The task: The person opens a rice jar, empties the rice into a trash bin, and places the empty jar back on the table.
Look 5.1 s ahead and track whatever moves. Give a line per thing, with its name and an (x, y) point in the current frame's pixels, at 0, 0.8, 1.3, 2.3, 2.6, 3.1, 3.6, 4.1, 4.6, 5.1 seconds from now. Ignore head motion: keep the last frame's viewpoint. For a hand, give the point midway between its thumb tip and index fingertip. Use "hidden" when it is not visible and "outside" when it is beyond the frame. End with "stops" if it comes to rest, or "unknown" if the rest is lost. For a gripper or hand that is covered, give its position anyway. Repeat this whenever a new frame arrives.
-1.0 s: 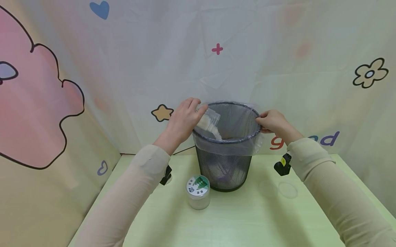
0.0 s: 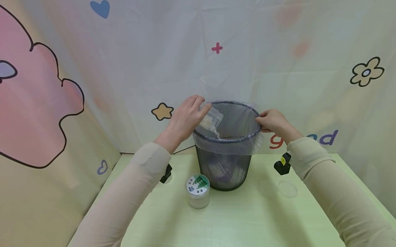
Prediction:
clear plastic jar: (210, 117) (212, 117) (213, 118) (213, 120) (213, 119) (214, 123) (217, 124) (216, 121) (214, 117) (213, 116)
left hand: (203, 110) (207, 109) (207, 111) (212, 115) (212, 115) (213, 118) (211, 116) (213, 120) (214, 116) (215, 109)

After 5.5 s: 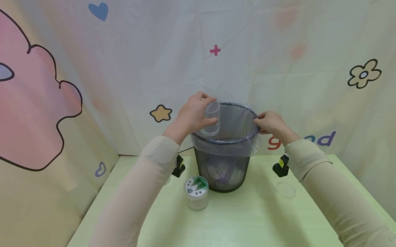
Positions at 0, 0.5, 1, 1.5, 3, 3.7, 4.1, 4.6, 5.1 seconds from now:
clear plastic jar: (210, 118) (213, 116) (214, 123) (215, 122) (210, 117) (194, 109) (172, 114) (154, 129) (137, 149)
left hand: (217, 110) (220, 115) (222, 115) (220, 110) (206, 117) (191, 113) (173, 119) (155, 134) (140, 153)

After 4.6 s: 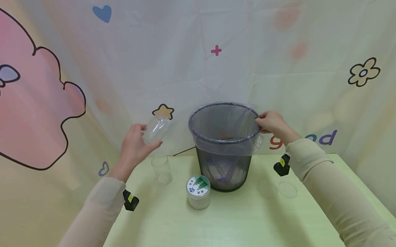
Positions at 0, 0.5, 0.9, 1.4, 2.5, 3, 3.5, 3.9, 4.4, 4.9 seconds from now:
clear plastic jar: (157, 128) (139, 148) (131, 163) (134, 170) (142, 177) stops
left hand: (158, 134) (143, 153) (137, 167) (141, 173) (148, 177) (147, 176) (143, 177) (140, 175) (144, 171) (155, 170)
right hand: (254, 120) (254, 120) (254, 120) (254, 121) (254, 121) (254, 120) (254, 119) (254, 118) (260, 120) (260, 132)

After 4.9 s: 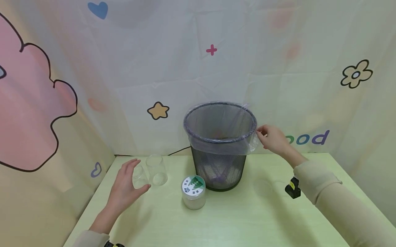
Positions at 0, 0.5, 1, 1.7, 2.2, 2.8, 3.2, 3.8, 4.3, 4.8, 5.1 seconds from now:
clear plastic jar of rice: (194, 197) (194, 197) (194, 197) (194, 197) (194, 196) (194, 197) (195, 197) (201, 199) (206, 198) (208, 198) (210, 198)
jar lid with green and white label: (193, 186) (193, 186) (193, 186) (193, 186) (193, 185) (194, 185) (196, 186) (204, 190) (211, 192) (218, 192) (222, 194)
left hand: (149, 170) (164, 180) (178, 187) (188, 189) (192, 189) (195, 189) (195, 189) (200, 193) (204, 193) (209, 194) (212, 194)
right hand: (254, 132) (253, 150) (250, 159) (245, 171) (241, 178) (238, 184) (235, 183) (227, 184) (221, 186) (218, 187) (218, 187)

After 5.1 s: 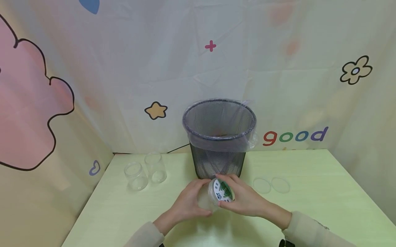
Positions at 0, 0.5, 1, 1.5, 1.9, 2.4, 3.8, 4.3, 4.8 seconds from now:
right hand: (217, 185) (218, 186) (218, 191) (219, 193) (220, 192) (220, 181) (222, 186) (221, 182) (221, 187)

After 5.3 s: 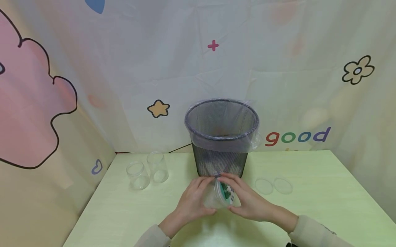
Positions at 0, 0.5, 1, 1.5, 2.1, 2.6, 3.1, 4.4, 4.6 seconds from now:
clear plastic jar of rice: (214, 193) (213, 194) (214, 194) (214, 194) (213, 195) (215, 194) (215, 193) (208, 190) (206, 190)
jar lid with green and white label: (226, 191) (226, 190) (227, 190) (228, 193) (226, 191) (228, 190) (228, 192) (234, 194) (237, 197)
left hand: (215, 189) (214, 190) (215, 190) (215, 190) (214, 191) (215, 191) (215, 190) (206, 186) (203, 186)
right hand: (223, 189) (223, 180) (222, 183) (222, 189) (222, 184) (222, 183) (222, 187) (228, 189) (230, 192)

